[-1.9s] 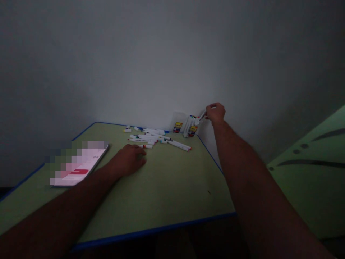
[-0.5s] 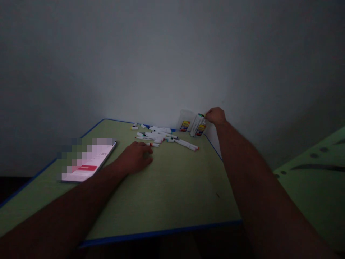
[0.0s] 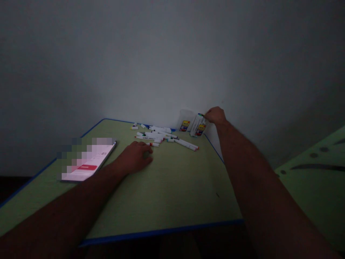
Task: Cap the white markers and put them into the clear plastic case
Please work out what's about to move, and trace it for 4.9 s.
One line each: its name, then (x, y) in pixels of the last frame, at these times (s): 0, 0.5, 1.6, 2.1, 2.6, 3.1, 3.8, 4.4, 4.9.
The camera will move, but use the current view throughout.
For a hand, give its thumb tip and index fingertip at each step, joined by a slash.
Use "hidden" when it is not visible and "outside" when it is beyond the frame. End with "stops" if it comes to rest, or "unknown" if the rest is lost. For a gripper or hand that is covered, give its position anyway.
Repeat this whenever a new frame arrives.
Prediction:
left hand: (152, 157)/(152, 154) (152, 157)/(152, 153) (152, 157)/(152, 153) (152, 157)/(152, 153) (152, 157)/(152, 153) (151, 156)/(152, 153) (141, 150)/(140, 144) (144, 152)/(142, 147) (145, 152)/(143, 147)

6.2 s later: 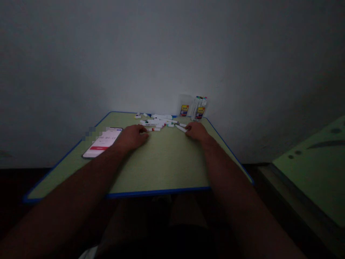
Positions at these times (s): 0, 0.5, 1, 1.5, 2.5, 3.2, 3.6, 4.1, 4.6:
white marker with pink end: (185, 126) (183, 125) (183, 125) (183, 125) (179, 127) (174, 130) (173, 130) stops
white cap with pink end: (160, 126) (160, 126) (160, 126) (162, 124) (154, 128) (155, 133) (156, 133) (152, 134) (151, 135)
left hand: (148, 135)/(147, 133) (148, 135)/(147, 133) (148, 129)/(148, 128) (160, 125)/(159, 125) (155, 129)/(154, 129) (157, 134)/(158, 134) (157, 134)/(159, 131) (152, 134)/(152, 130) (152, 134)/(153, 129)
right hand: (187, 133)/(185, 129) (184, 126)/(182, 126) (180, 127)/(181, 128) (178, 128)/(180, 129) (175, 129)/(177, 130) (171, 130)/(174, 132) (170, 130)/(174, 132) (168, 131)/(172, 132) (168, 131)/(171, 133)

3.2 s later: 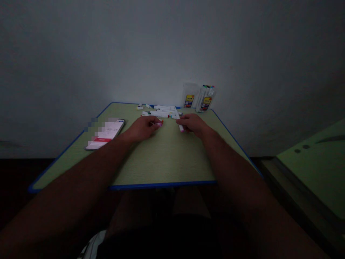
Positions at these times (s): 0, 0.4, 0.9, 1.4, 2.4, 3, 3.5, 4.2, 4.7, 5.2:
white marker with pink end: (179, 121) (178, 121) (177, 122) (176, 122) (176, 119) (172, 121) (169, 123) (168, 123) (169, 121) (168, 120)
white cap with pink end: (158, 124) (159, 125) (156, 125) (155, 126) (151, 122) (152, 122) (154, 124) stops
left hand: (160, 126)/(162, 126) (160, 125)/(163, 123) (156, 125)/(156, 122) (155, 126)/(156, 120) (153, 123)/(152, 119) (152, 121)/(153, 120) (155, 122)/(155, 122) (156, 123)/(157, 123) (155, 121)/(156, 121) (153, 123)/(156, 124)
right hand: (175, 122)/(179, 124) (175, 122)/(178, 124) (172, 122)/(176, 123) (172, 123)/(175, 125) (176, 120)/(179, 122) (177, 120)/(180, 120) (176, 122)/(178, 122) (174, 123)/(176, 122) (175, 124)/(176, 119) (172, 122)/(173, 118)

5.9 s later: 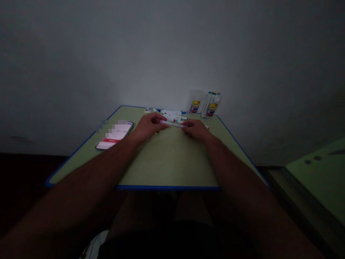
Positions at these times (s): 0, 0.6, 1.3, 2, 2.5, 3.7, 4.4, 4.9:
white marker with pink end: (174, 124) (173, 124) (174, 125) (175, 124) (176, 123) (182, 119) (226, 91) (223, 92)
white cap with pink end: (162, 122) (160, 124) (160, 125) (161, 124) (163, 123) (171, 123) (213, 99) hidden
left hand: (167, 127)/(165, 122) (163, 127)/(162, 124) (163, 129)/(162, 127) (166, 127)/(164, 126) (167, 126)/(166, 123) (164, 131)/(167, 123) (168, 140)/(170, 134) (168, 140)/(169, 134)
right hand: (182, 129)/(181, 127) (182, 126)/(183, 125) (182, 127)/(183, 126) (183, 126)/(183, 125) (184, 125)/(184, 123) (194, 113)/(194, 111) (239, 80)/(242, 76) unknown

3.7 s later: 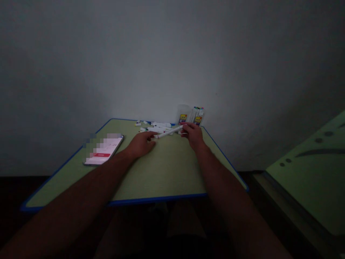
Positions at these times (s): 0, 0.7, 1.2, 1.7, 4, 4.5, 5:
white marker with pink end: (172, 131) (208, 107) (206, 107) (205, 108) hidden (199, 117) (199, 118)
white cap with pink end: (161, 135) (198, 113) hidden hidden hidden hidden hidden
left hand: (155, 142)/(157, 135) (159, 151)/(161, 146) stops
right hand: (182, 125)/(182, 124) (217, 99)/(219, 95) unknown

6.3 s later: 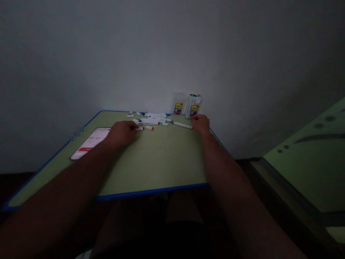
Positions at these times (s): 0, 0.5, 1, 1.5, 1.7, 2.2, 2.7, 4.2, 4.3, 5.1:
white marker with orange end: (182, 124) (180, 125) (179, 128) (182, 131) (181, 132) (181, 132) (181, 133) (175, 132) stops
right hand: (193, 119)/(191, 118) (183, 127)/(181, 124) (182, 130)/(182, 128) (180, 127)/(182, 129) (179, 129)/(181, 129) (179, 130)/(182, 130) (178, 133)/(182, 130) (169, 127)/(173, 130) stops

